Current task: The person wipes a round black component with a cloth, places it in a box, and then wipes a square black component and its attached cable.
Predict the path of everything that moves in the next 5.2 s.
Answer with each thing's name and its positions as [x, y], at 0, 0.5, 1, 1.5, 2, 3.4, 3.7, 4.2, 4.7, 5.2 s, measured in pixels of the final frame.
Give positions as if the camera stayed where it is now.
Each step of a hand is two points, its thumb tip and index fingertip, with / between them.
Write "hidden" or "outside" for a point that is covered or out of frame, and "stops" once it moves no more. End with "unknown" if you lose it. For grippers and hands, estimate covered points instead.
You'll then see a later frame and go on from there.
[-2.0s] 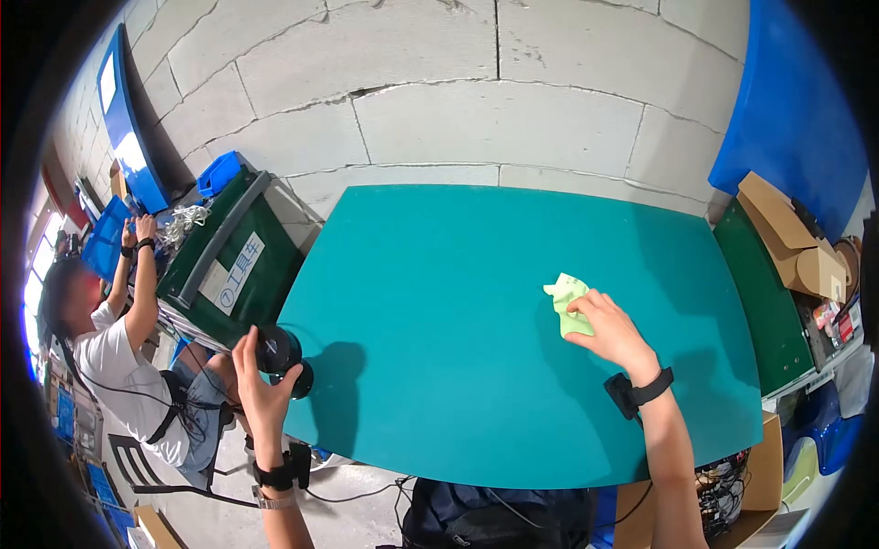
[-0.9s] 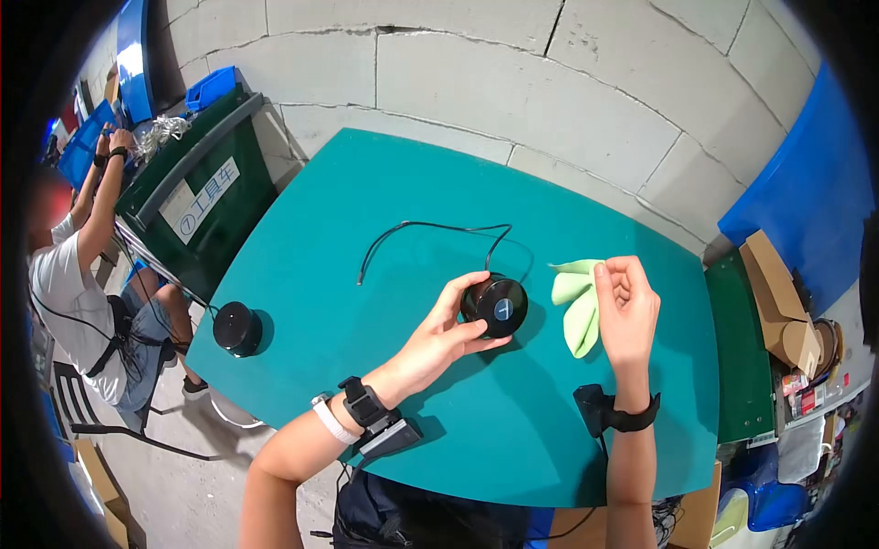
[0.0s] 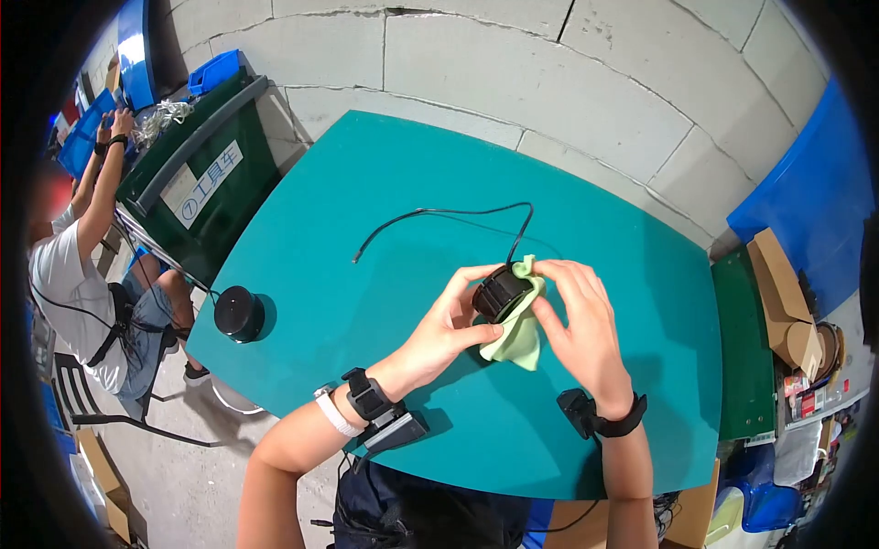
round black component with cable: [503, 295] [500, 311] [512, 308] [504, 279] [506, 297] [516, 314] [518, 320] [515, 327] stops
light green cloth: [521, 327] [522, 331] [534, 332] [492, 327] [539, 333] [536, 278] [513, 376] [539, 358] [553, 311] [562, 299]
left hand: [503, 331]/[501, 267] [509, 342]/[515, 279] [513, 331]/[518, 278] [473, 282]/[492, 261] [493, 314]/[495, 265] [502, 321]/[501, 259] [503, 325]/[504, 256] [510, 332]/[505, 266] [510, 328]/[515, 283] [514, 337]/[519, 289]
right hand: [537, 306]/[531, 277] [544, 300]/[535, 285] [551, 300]/[545, 284] [509, 341]/[504, 327] [563, 295]/[553, 284] [571, 285]/[542, 267] [568, 278]/[518, 291] [558, 288]/[524, 288] [559, 286]/[544, 286] [588, 273]/[576, 267]

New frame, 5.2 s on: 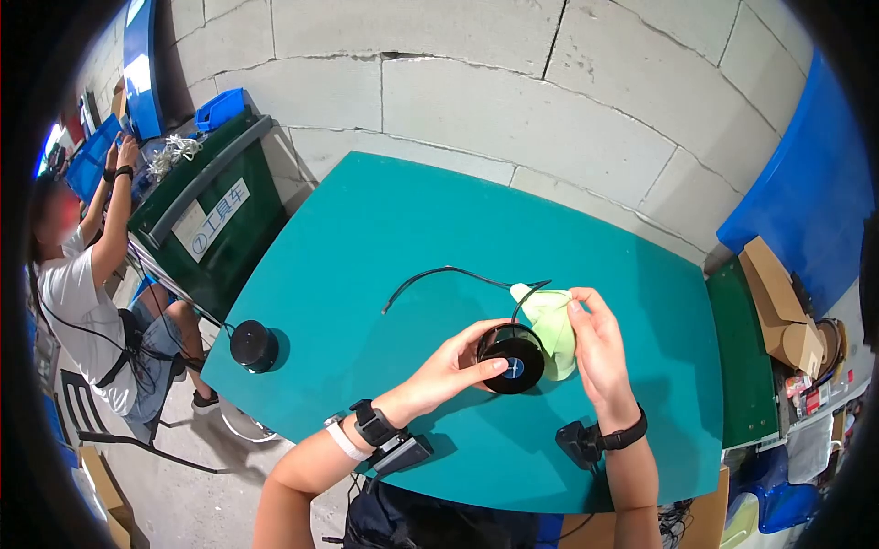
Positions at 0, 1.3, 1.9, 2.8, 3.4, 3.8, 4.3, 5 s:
round black component with cable: [510, 358] [508, 358] [505, 361] [508, 375] [438, 310] [388, 270] [465, 301] [466, 310]
light green cloth: [552, 327] [556, 308] [576, 329] [522, 310] [563, 336] [593, 310] [600, 307] [555, 318]
left hand: [508, 363]/[513, 320] [507, 363]/[511, 322] [506, 362]/[513, 325] [508, 373]/[516, 337] [405, 294]/[443, 272] [353, 263]/[386, 250] [454, 296]/[463, 275] [454, 304]/[470, 287]
right hand: [575, 301]/[563, 296] [579, 297]/[567, 288] [604, 284]/[597, 300] [536, 344]/[517, 336] [576, 305]/[577, 299] [602, 295]/[605, 293] [619, 280]/[612, 282] [564, 311]/[568, 302]

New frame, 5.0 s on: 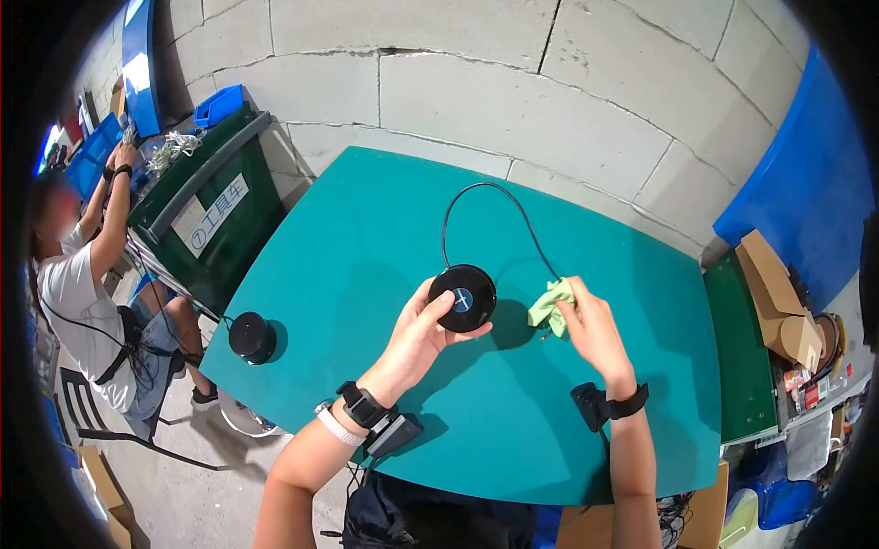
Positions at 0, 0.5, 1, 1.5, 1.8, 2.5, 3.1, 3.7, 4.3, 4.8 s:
round black component with cable: [461, 298] [477, 300] [487, 306] [493, 316] [497, 319] [500, 337] [499, 340] [499, 315] [483, 323] [496, 340]
light green cloth: [551, 307] [616, 262] [568, 306] [513, 328] [523, 328] [519, 324] [518, 322] [533, 320] [532, 347] [506, 314]
left hand: [450, 292]/[466, 276] [451, 290]/[476, 278] [461, 304]/[480, 280] [476, 319]/[489, 284] [488, 339]/[492, 289] [500, 361]/[507, 306] [500, 368]/[508, 309] [467, 308]/[492, 297] [450, 300]/[492, 295] [469, 314]/[506, 306]
right hand: [560, 300]/[564, 291] [641, 270]/[632, 239] [580, 293]/[588, 282] [518, 330]/[516, 316] [531, 326]/[526, 313] [523, 338]/[524, 325] [522, 336]/[525, 329] [499, 369]/[486, 345] [533, 323]/[528, 313] [522, 335]/[514, 319]

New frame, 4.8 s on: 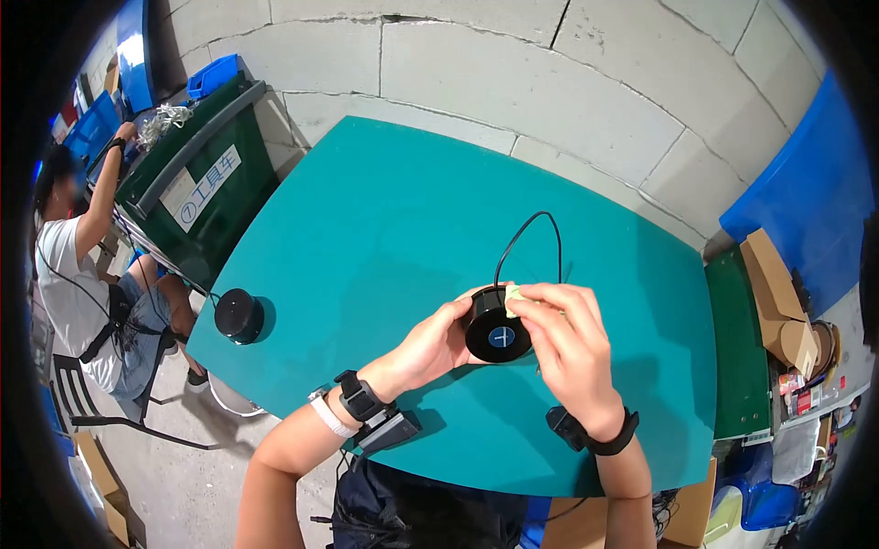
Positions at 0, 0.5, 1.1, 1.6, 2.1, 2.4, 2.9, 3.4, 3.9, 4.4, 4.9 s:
round black component with cable: [497, 324] [497, 321] [493, 325] [495, 306] [501, 307] [515, 296] stops
light green cloth: [512, 298] [514, 299] [550, 301] [569, 322] [581, 337] stops
left hand: [469, 295]/[508, 287] [470, 292]/[509, 293] [471, 292]/[510, 293] [464, 282]/[499, 268] [481, 303]/[492, 271] [479, 299]/[488, 269] [486, 310]/[491, 277] stops
right hand: [527, 321]/[520, 303] [531, 328]/[521, 305] [515, 347]/[499, 323] [586, 331]/[583, 320] [515, 341]/[533, 277] [553, 310]/[549, 274] [551, 304]/[548, 275] [553, 306]/[549, 274] [553, 330]/[550, 275] stops

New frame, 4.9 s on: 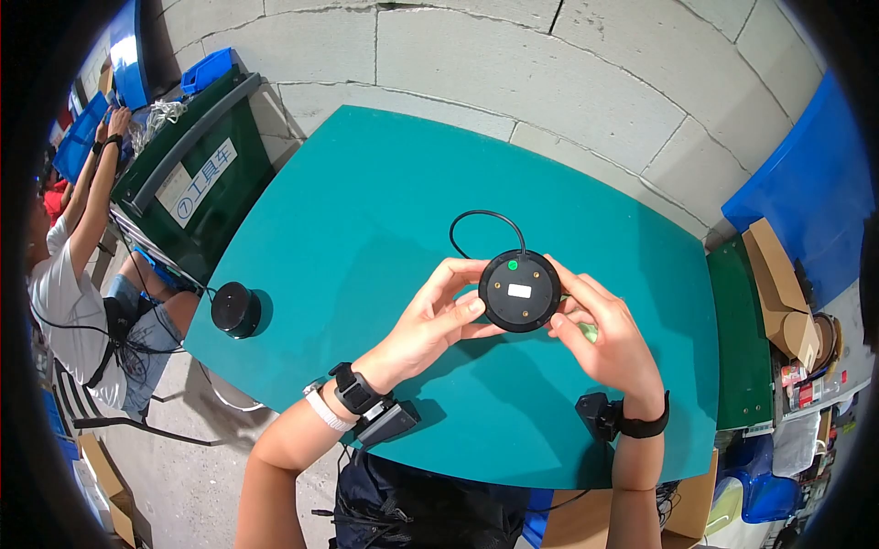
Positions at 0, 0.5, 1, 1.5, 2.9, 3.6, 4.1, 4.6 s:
round black component with cable: [519, 291] [518, 288] [517, 288] [510, 311] [610, 423] [671, 487] [615, 477] hidden
left hand: [483, 297]/[490, 267] [478, 294]/[485, 263] [481, 295]/[490, 262] [497, 318]/[505, 274] [609, 430]/[624, 383] [605, 486]/[639, 474] [603, 482]/[632, 473] [604, 483]/[632, 473]
right hand: [554, 321]/[550, 262] [551, 318]/[549, 260] [554, 321]/[546, 259] [538, 312]/[516, 272] [640, 427]/[650, 408] [678, 499]/[675, 495] [617, 480]/[611, 482] [660, 478]/[669, 482]

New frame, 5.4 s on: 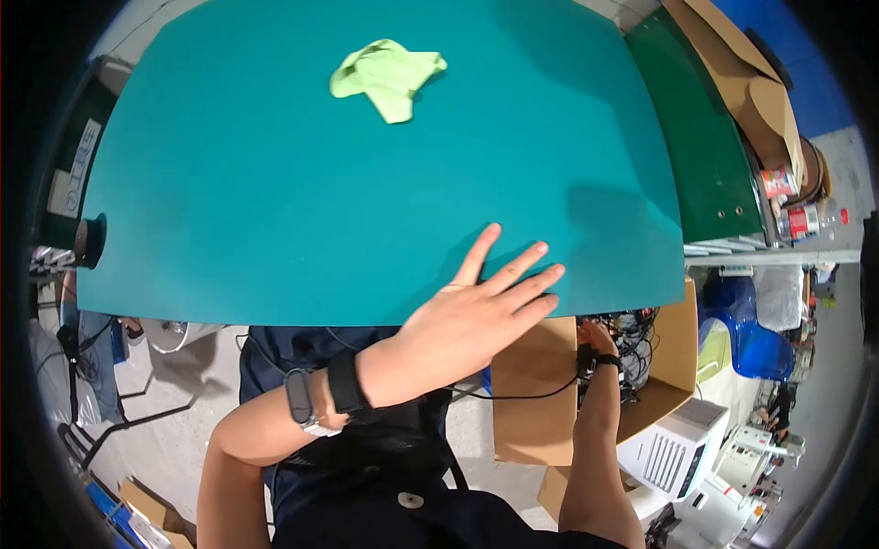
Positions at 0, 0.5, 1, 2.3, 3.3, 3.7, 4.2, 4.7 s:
round black component with cable: [89, 243] [89, 243] [89, 243] [160, 119] [264, 114] [265, 110] [258, 103] [266, 92]
light green cloth: [386, 77] [386, 77] [386, 77] [326, 60] [281, 73] [286, 86] [248, 77] [300, 65]
left hand: [494, 320]/[544, 300] [443, 319]/[463, 278] [270, 274]/[260, 237] [165, 156]/[149, 76] [270, 149]/[272, 73] [267, 139]/[275, 63] [255, 119]/[280, 71] [263, 126]/[274, 57]
right hand: [583, 318]/[584, 327] [715, 338]/[728, 330] [717, 133]/[740, 97] [336, 23]/[336, 28] [260, 116]/[255, 107] [266, 116]/[266, 54] [245, 108]/[231, 63] [292, 63]/[283, 45]

